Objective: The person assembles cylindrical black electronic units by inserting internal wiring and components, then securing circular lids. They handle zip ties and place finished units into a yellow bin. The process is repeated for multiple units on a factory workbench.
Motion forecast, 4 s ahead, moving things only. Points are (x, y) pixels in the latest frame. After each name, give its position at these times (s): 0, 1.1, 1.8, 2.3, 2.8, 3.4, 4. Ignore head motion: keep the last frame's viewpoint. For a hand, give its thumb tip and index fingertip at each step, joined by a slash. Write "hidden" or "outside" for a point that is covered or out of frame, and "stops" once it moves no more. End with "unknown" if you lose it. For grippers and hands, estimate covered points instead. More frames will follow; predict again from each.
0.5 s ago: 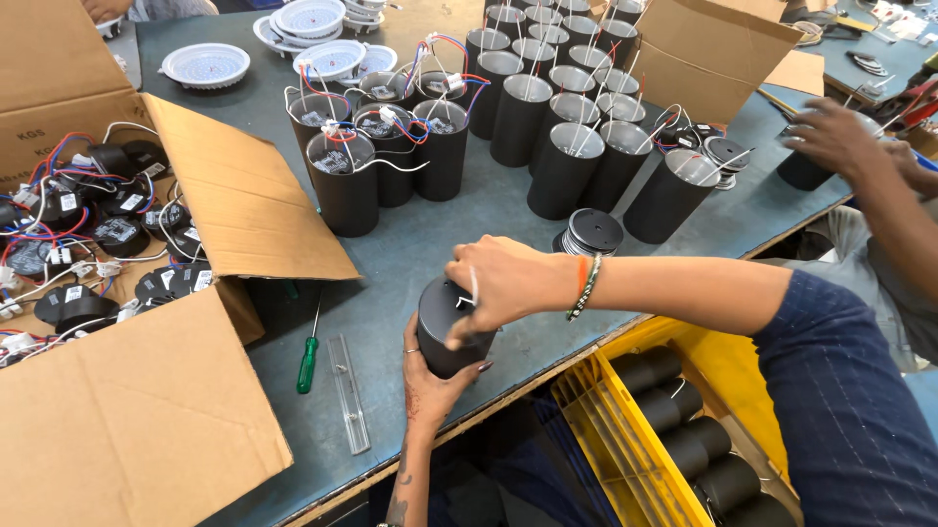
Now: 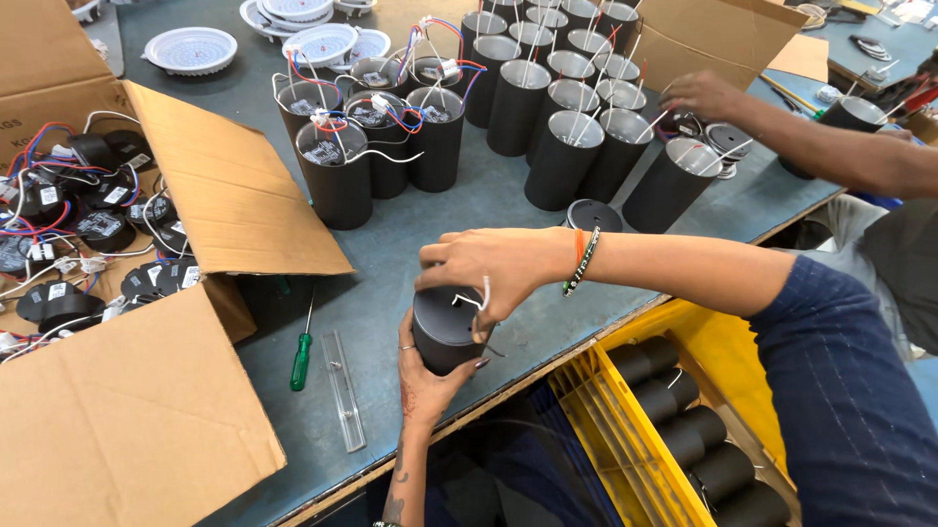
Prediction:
clear plastic bar tool: (343, 391) (343, 391) (296, 452) (437, 252) (438, 285) (442, 294) (460, 306)
right hand: (489, 339)/(421, 289) (398, 429)/(360, 395) (356, 430)/(329, 419) (443, 261)/(436, 254) (445, 305)/(430, 279) (449, 325)/(424, 280) (487, 313)/(433, 310)

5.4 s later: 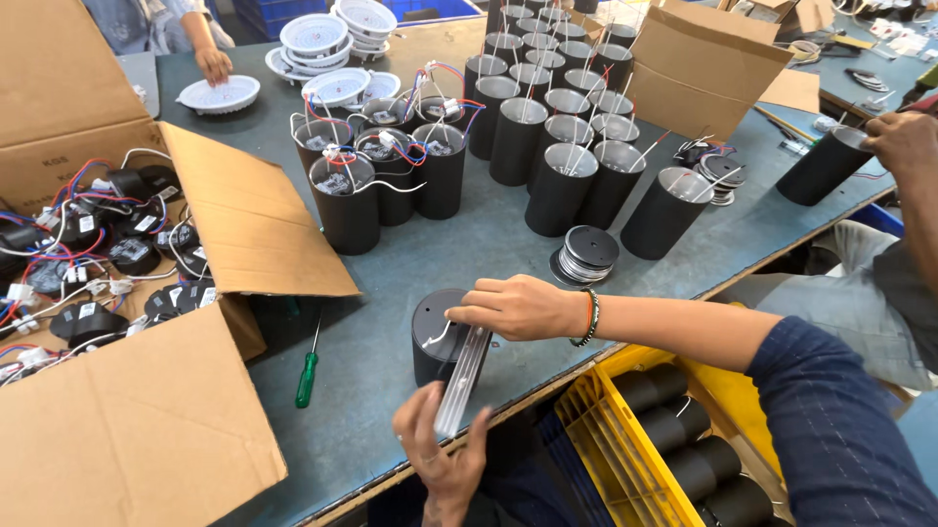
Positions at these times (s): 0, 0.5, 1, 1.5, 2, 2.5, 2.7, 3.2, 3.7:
clear plastic bar tool: (465, 373) (428, 316) (428, 304) (440, 305) (443, 307) (442, 312) (454, 318) (451, 317) (440, 326)
left hand: (488, 407)/(432, 389) (416, 327)/(396, 302) (420, 343)/(388, 316) (426, 340)/(397, 312) (424, 341)/(399, 315) (427, 347)/(393, 317) (451, 344)/(430, 302) (479, 388)/(396, 310) (483, 374)/(429, 335)
right hand: (484, 322)/(453, 313) (473, 332)/(447, 304) (462, 328)/(446, 299) (470, 333)/(455, 305) (471, 336)/(461, 312) (480, 347)/(462, 320) (498, 336)/(452, 323) (493, 343)/(446, 339) (430, 353)/(437, 310)

